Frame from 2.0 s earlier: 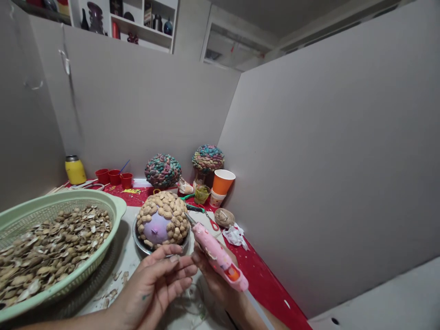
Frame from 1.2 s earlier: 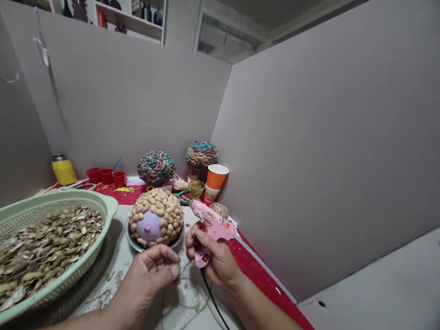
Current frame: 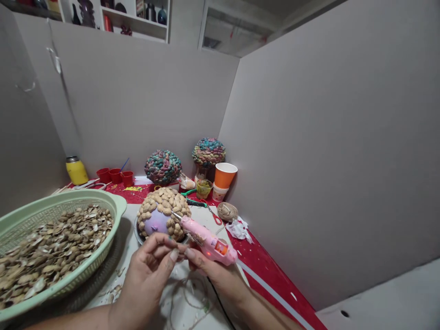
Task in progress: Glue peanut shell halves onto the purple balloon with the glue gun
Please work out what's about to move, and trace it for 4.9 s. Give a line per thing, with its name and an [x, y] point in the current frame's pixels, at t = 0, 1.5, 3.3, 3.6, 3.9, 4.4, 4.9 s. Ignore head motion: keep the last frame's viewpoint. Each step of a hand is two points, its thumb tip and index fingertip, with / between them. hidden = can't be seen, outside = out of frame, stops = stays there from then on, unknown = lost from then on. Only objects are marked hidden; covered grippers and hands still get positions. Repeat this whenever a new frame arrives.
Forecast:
pink glue gun: [208, 242] [219, 228] hidden hidden hidden [219, 227] [217, 230]
peanut shell half: hidden hidden hidden hidden hidden [92, 209] [83, 210]
right hand: [188, 250]/[182, 253] [199, 235]/[202, 249] unknown

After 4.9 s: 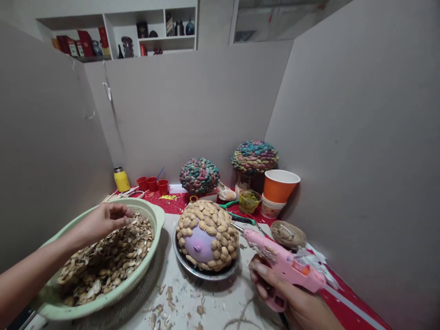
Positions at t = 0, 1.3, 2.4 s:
pink glue gun: [283, 264] [296, 268] [288, 268]
left hand: [137, 223]/[133, 218] [192, 244]/[202, 242] [198, 235]/[203, 233]
right hand: [255, 263]/[251, 277] [265, 265]/[262, 288] [257, 264]/[262, 290]

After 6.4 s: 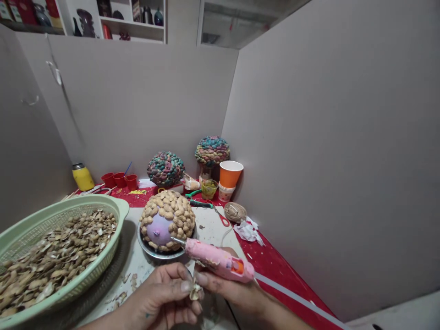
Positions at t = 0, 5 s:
pink glue gun: [219, 261] [218, 280]
peanut shell half: [195, 291] [166, 248]
left hand: [195, 283]/[192, 285] [166, 248]/[168, 235]
right hand: [195, 275]/[200, 283] [200, 287]/[215, 291]

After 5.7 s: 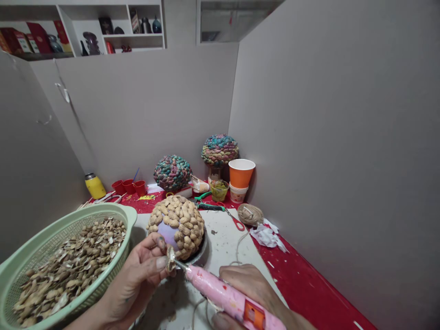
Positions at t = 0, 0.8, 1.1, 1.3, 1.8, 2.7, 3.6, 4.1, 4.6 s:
pink glue gun: [231, 299] [231, 302] [231, 304] [230, 305] [230, 306] [232, 309] [234, 304] [234, 299] [234, 300]
peanut shell half: [170, 259] [169, 257] [169, 255] [170, 255] [173, 256] [174, 257] [176, 267] [176, 265] [174, 263]
left hand: [172, 257]/[173, 239] [168, 256]/[168, 241] [169, 254]/[171, 237] [170, 254]/[171, 236] [174, 259]/[169, 247] [174, 258]/[170, 246] [177, 266]/[171, 255] [176, 268]/[171, 257] [173, 262]/[168, 254]

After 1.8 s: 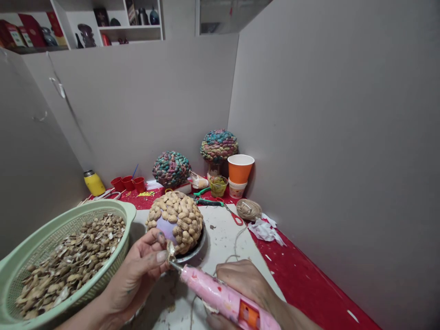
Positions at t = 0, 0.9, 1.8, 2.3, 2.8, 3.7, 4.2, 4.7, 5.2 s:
pink glue gun: [227, 298] [229, 301] [230, 296] [230, 291] stops
peanut shell half: [170, 251] [171, 252] [174, 261] [174, 260] [172, 257] [171, 255] [173, 258] [172, 257] [171, 255]
left hand: [171, 254]/[167, 242] [172, 252]/[168, 241] [174, 260]/[169, 250] [174, 262]/[169, 252] [171, 257]/[165, 249] [170, 254]/[169, 241] [172, 257]/[169, 248] [170, 257]/[169, 243] [169, 256]/[169, 244]
right hand: [209, 314]/[228, 311] [211, 316]/[229, 316] [211, 308]/[226, 307] [210, 299]/[231, 304] [211, 299]/[230, 304] [211, 301]/[228, 304] [211, 297]/[228, 303] [209, 299]/[227, 303] [207, 297]/[227, 304]

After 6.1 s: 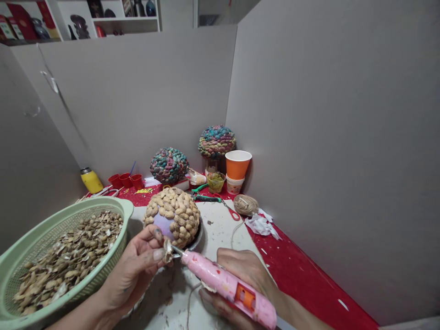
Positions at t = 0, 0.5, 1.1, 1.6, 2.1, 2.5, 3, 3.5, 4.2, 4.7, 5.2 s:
pink glue gun: [227, 285] [226, 284] [233, 226] [229, 228] [218, 243] [218, 243] [218, 243] [218, 243] [218, 243] [218, 243] hidden
peanut shell half: [168, 249] [171, 254] [102, 249] [117, 241] [145, 227] hidden hidden hidden hidden hidden hidden
left hand: [166, 250]/[164, 241] [169, 254]/[165, 245] [89, 255]/[95, 232] [112, 248]/[104, 240] [145, 232]/[148, 229] [152, 226]/[156, 222] [154, 225]/[159, 221] [154, 225]/[160, 222] [155, 225]/[159, 222] [145, 215]/[153, 204] [153, 216]/[159, 202]
right hand: [203, 287]/[221, 295] [201, 284]/[219, 294] [221, 232]/[232, 235] [234, 239]/[235, 229] [184, 207]/[181, 195] [168, 201]/[161, 196] [168, 201]/[161, 196] [169, 202]/[161, 196] [170, 203]/[162, 197] [171, 204]/[162, 199] [171, 229]/[158, 230]

